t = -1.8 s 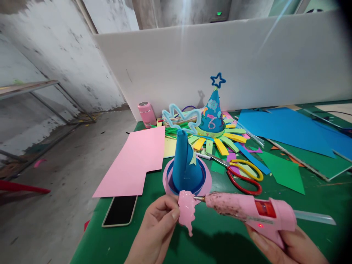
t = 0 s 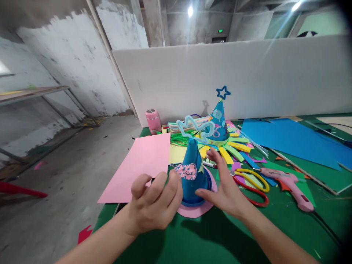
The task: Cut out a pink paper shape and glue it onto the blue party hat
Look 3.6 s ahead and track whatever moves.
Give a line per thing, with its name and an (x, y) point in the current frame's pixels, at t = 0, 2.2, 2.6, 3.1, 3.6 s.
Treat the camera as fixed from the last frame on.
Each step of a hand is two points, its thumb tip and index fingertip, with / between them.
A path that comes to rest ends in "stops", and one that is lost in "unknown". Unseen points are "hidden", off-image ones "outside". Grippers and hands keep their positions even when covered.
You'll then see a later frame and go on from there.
pink paper cutout with blue markings: (186, 172) (175, 234) (173, 233) (223, 197) (221, 173)
blue party hat with pink brim: (193, 176) (186, 171) (186, 171) (186, 171) hidden
right hand: (198, 190)/(213, 151) (181, 209)/(182, 178) (181, 216)/(183, 177) (232, 184)/(230, 149) (229, 165)/(219, 138)

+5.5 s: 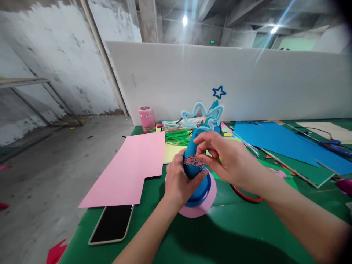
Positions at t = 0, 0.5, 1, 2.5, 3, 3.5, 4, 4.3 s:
left hand: (204, 171)/(192, 152) (204, 175)/(191, 153) (196, 161)/(193, 148) (197, 158)/(195, 149) (197, 158)/(195, 149) (197, 158)/(197, 150) (193, 156)/(195, 150) (191, 156)/(194, 150)
right hand: (204, 157)/(195, 144) (202, 159)/(193, 146) (203, 157)/(193, 142) (203, 168)/(212, 139) (205, 167)/(211, 139) stops

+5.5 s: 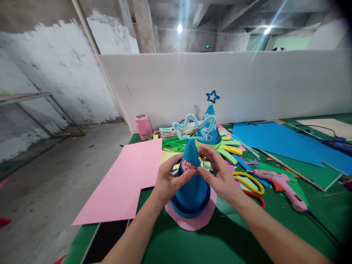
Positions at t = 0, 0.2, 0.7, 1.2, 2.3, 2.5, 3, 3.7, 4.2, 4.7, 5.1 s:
left hand: (194, 171)/(192, 160) (194, 170)/(193, 158) (197, 173)/(194, 159) (195, 174)/(193, 157) (184, 160)/(190, 156) (184, 159)/(189, 155) (183, 164)/(189, 155) (197, 185)/(189, 160) (198, 184)/(189, 160) (197, 180)/(190, 161) (200, 186)/(191, 162)
right hand: (199, 169)/(202, 147) (198, 167)/(199, 146) (205, 160)/(199, 145) (194, 168)/(196, 142) (195, 169)/(198, 143) (194, 169)/(197, 143) (194, 169)/(197, 143) (200, 176)/(201, 148) (204, 170)/(202, 143) (198, 166)/(198, 143) (219, 157)/(213, 142)

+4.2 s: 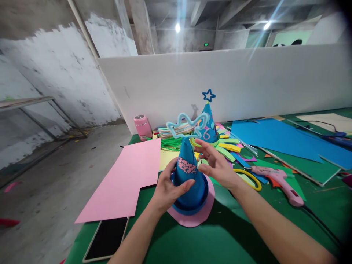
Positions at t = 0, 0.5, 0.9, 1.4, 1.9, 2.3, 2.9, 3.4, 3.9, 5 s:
pink paper cutout with blue markings: (187, 166) (185, 166) (188, 168) (183, 155) (163, 194) (178, 168) (178, 164) (178, 163) (176, 163) (176, 160)
blue party hat with pink brim: (189, 181) (188, 182) (191, 183) (189, 169) (176, 206) (183, 181) (184, 175) stops
scissors with red and yellow handles: (245, 180) (245, 180) (245, 180) (245, 180) (245, 180) (245, 180) (245, 180) (238, 181) (240, 182) (255, 181)
left hand: (193, 182)/(185, 159) (192, 178)/(186, 159) (196, 183)/(187, 161) (190, 168)/(184, 152) (167, 204)/(165, 184) (181, 180)/(181, 165) (181, 174)/(183, 161) (183, 182)/(178, 154) (186, 186)/(175, 162) (163, 181)/(166, 182)
right hand: (198, 167)/(197, 142) (193, 164)/(193, 142) (213, 155)/(208, 141) (244, 158)/(246, 148) (231, 168)/(230, 157) (204, 170)/(199, 162) (199, 161)/(200, 156) (246, 186)/(242, 175) (248, 187)/(242, 177) (229, 174)/(228, 179)

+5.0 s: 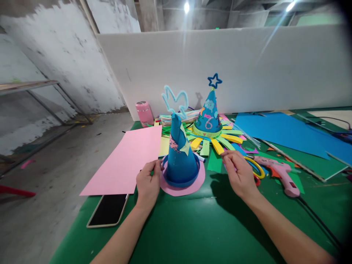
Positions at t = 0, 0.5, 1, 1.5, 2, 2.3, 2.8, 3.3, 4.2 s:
large pink paper sheet: (127, 159) (127, 159) (127, 159) (127, 159) (127, 159) (127, 159) (127, 159) (127, 159) (111, 160)
scissors with red and yellow handles: (252, 168) (238, 168) (239, 166) (240, 166) stops
left hand: (160, 163)/(164, 165) (168, 168)/(163, 158) (168, 168)/(161, 155) (166, 170)/(164, 163) (180, 184)/(181, 173) (181, 185)/(184, 173) (172, 176)/(171, 168) (156, 163)/(149, 151) (128, 151)/(133, 149)
right hand: (227, 160)/(225, 165) (245, 153)/(242, 152) (261, 152)/(255, 155) (261, 152)/(256, 160) (216, 176)/(214, 166) (219, 185)/(215, 179) (219, 182)/(216, 174) stops

